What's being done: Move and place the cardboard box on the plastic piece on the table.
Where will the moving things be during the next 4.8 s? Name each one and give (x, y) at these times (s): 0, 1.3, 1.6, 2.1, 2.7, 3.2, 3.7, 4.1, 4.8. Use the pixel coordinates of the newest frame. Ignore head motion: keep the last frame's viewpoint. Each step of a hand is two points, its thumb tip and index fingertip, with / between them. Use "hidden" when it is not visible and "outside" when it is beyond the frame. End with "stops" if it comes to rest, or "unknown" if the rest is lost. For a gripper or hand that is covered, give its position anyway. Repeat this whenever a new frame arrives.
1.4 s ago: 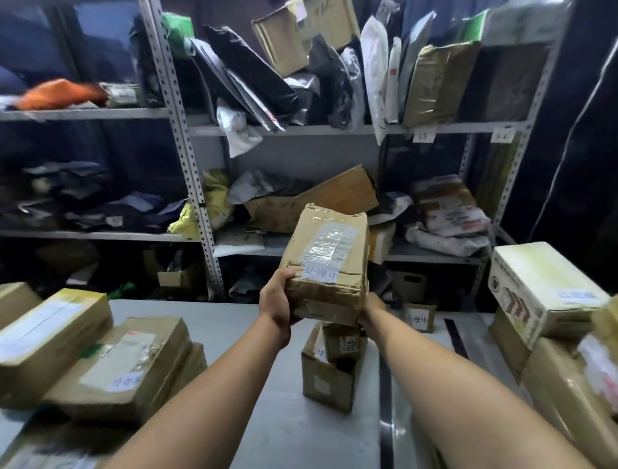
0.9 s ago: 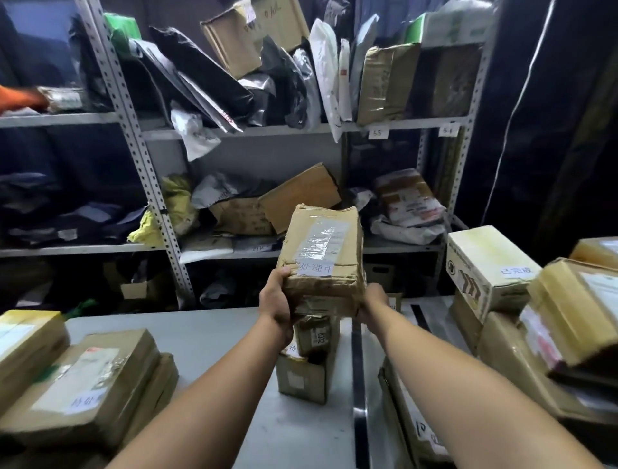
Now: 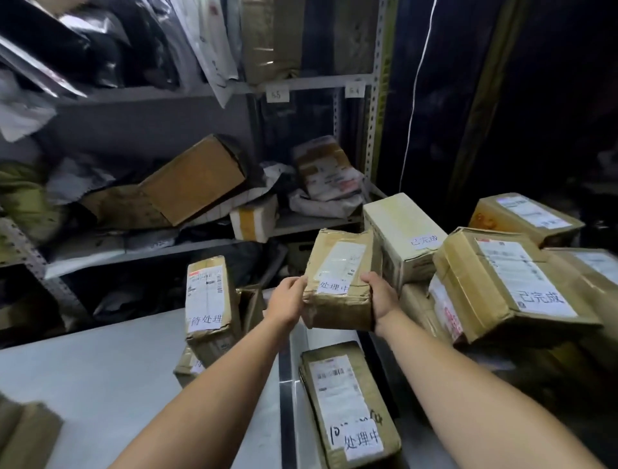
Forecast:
small taped cardboard box: (340, 278) (335, 303) (338, 307) (338, 311) (346, 309) (359, 304) stops
left hand: (304, 275)/(306, 279) (309, 296)/(314, 290) (313, 302)/(318, 297) (314, 309)/(319, 304) (316, 304)/(321, 301) (270, 299)/(280, 289) (302, 300)/(309, 293) (356, 302)/(363, 299) (353, 307)/(360, 306)
right hand: (355, 274)/(353, 276) (348, 302)/(354, 298) (348, 305)/(356, 305) (348, 315)/(354, 313) (347, 310)/(353, 307) (272, 282)/(268, 279) (325, 291)/(322, 288) (372, 324)/(380, 313) (387, 334)/(385, 331)

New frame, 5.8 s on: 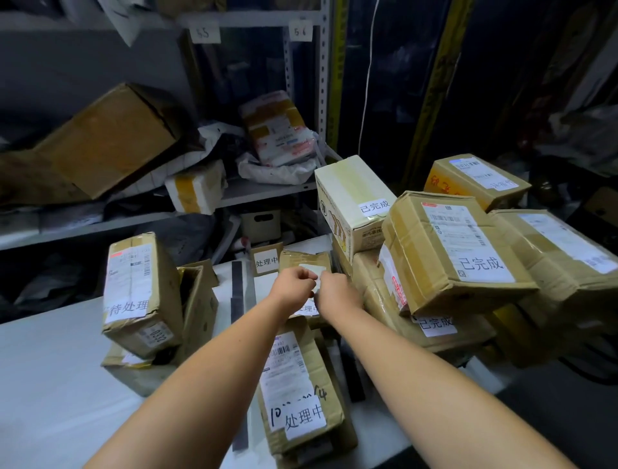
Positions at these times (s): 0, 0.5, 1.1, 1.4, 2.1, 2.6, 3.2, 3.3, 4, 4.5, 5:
cardboard box with red-marked label: outside outside outside outside outside outside outside (24, 384) (176, 294) (147, 264) (143, 256)
left hand: (308, 284)/(316, 281) (182, 258)/(192, 246) outside outside outside outside outside outside (65, 458)/(102, 370) outside/(37, 360) outside/(14, 326)
right hand: (326, 289)/(323, 280) (196, 246)/(184, 243) outside outside outside outside outside/(20, 468) outside/(47, 460) (235, 369)/(219, 352) (144, 320)/(167, 307) (149, 264)/(152, 290)

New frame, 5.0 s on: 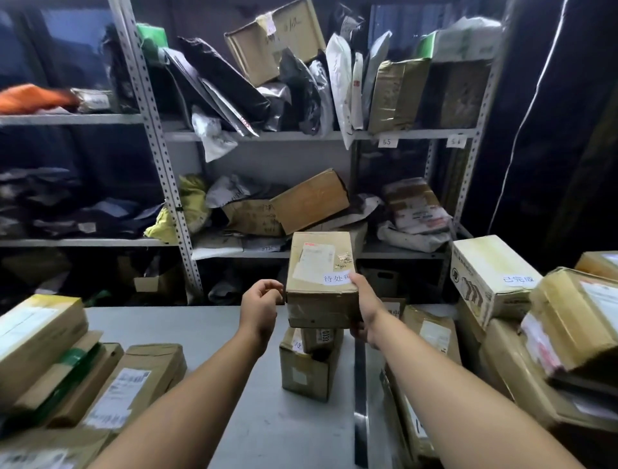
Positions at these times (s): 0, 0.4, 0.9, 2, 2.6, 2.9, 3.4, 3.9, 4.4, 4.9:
flat cardboard box with white label: (135, 387) (135, 387) (135, 387) (135, 387) (135, 395) (169, 407) (244, 445) (307, 463) (310, 449) (310, 449)
left hand: (274, 299)/(284, 292) (280, 303)/(292, 300) (303, 330)/(314, 326) outside/(57, 456) (62, 430)/(74, 418) (95, 424)/(103, 413) (189, 459)/(203, 446) outside (309, 458)/(319, 451) (312, 445)/(319, 442)
right hand: (350, 278)/(340, 298) (361, 267)/(345, 296) (371, 291)/(371, 304) (118, 420)/(140, 429) (142, 420)/(145, 425) (188, 421)/(188, 425) (268, 462)/(265, 465) outside (363, 466)/outside (377, 452)/(370, 452)

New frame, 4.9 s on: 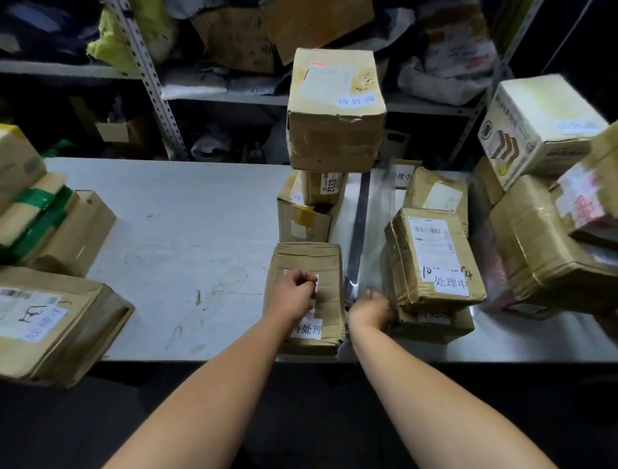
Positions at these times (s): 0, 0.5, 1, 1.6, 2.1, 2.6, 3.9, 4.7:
worn cardboard box with black handwriting: (48, 324) (48, 324) (48, 324) (48, 324) (48, 324) (58, 319) (108, 298) (273, 272)
left hand: (311, 285)/(319, 282) (320, 281)/(326, 280) (323, 279)/(330, 278) (310, 290)/(320, 288) (92, 343)/(101, 333) outside outside/(47, 323) (212, 260)/(244, 277)
right hand: (373, 292)/(365, 293) (371, 308)/(370, 306) (368, 303)/(374, 310) (371, 283)/(378, 283) (130, 293)/(132, 284) (57, 286)/(96, 272) (110, 290)/(125, 304) (313, 290)/(294, 298)

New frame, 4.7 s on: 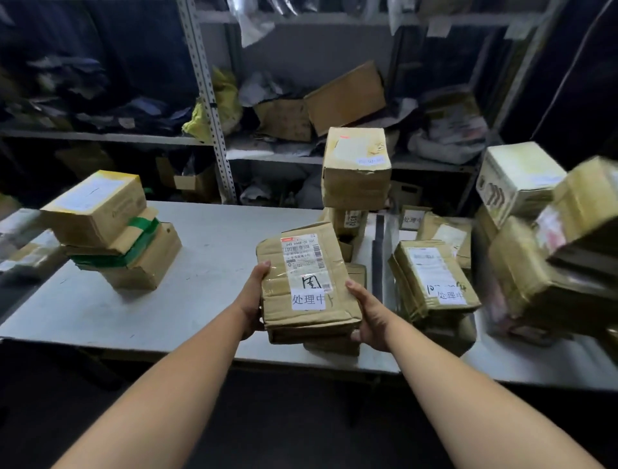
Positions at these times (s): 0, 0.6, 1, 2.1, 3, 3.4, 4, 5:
worn cardboard box with black handwriting: (307, 282) (335, 273) (339, 274) (433, 234) (433, 241) (434, 243) (466, 247) (466, 247)
cardboard box with yellow tape: (94, 207) (94, 207) (94, 207) (94, 207) (94, 207) (94, 207) (94, 207) (120, 207)
left hand: (271, 259)/(287, 279) (303, 247)/(324, 262) (306, 242)/(326, 258) (420, 202)/(432, 227) (428, 228)/(432, 221) (439, 228)/(446, 221) (233, 245)/(241, 233) (54, 194)/(66, 220)
right hand: (339, 284)/(323, 298) (367, 275)/(353, 290) (368, 275)/(356, 289) (509, 228)/(474, 231) (501, 247)/(488, 256) (503, 238)/(520, 231) (254, 225)/(262, 222) (125, 216)/(134, 228)

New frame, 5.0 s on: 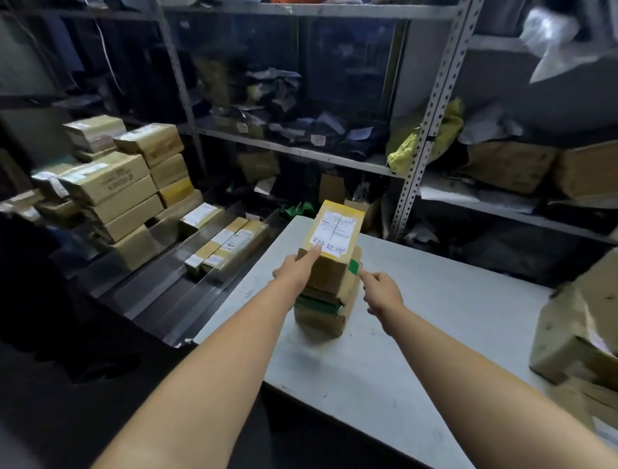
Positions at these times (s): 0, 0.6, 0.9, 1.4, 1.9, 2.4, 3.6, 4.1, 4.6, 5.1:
cardboard box with yellow tape: (331, 244) (385, 244) (469, 292) outside outside outside hidden hidden outside outside
flat cardboard box with green tape: (328, 295) (328, 295) (328, 295) (328, 295) (328, 295) (328, 295) (325, 271) (340, 254) (556, 341) outside
left hand: (320, 239)/(298, 256) (374, 270)/(358, 272) (485, 332)/(455, 313) outside outside outside (298, 265)/(282, 279) (318, 258)/(317, 267) (573, 375)/(518, 354) outside
right hand: (363, 268)/(363, 281) (407, 266)/(398, 261) (520, 336)/(493, 316) outside outside outside (348, 282)/(361, 284) (376, 271)/(368, 281) outside/(606, 363) outside

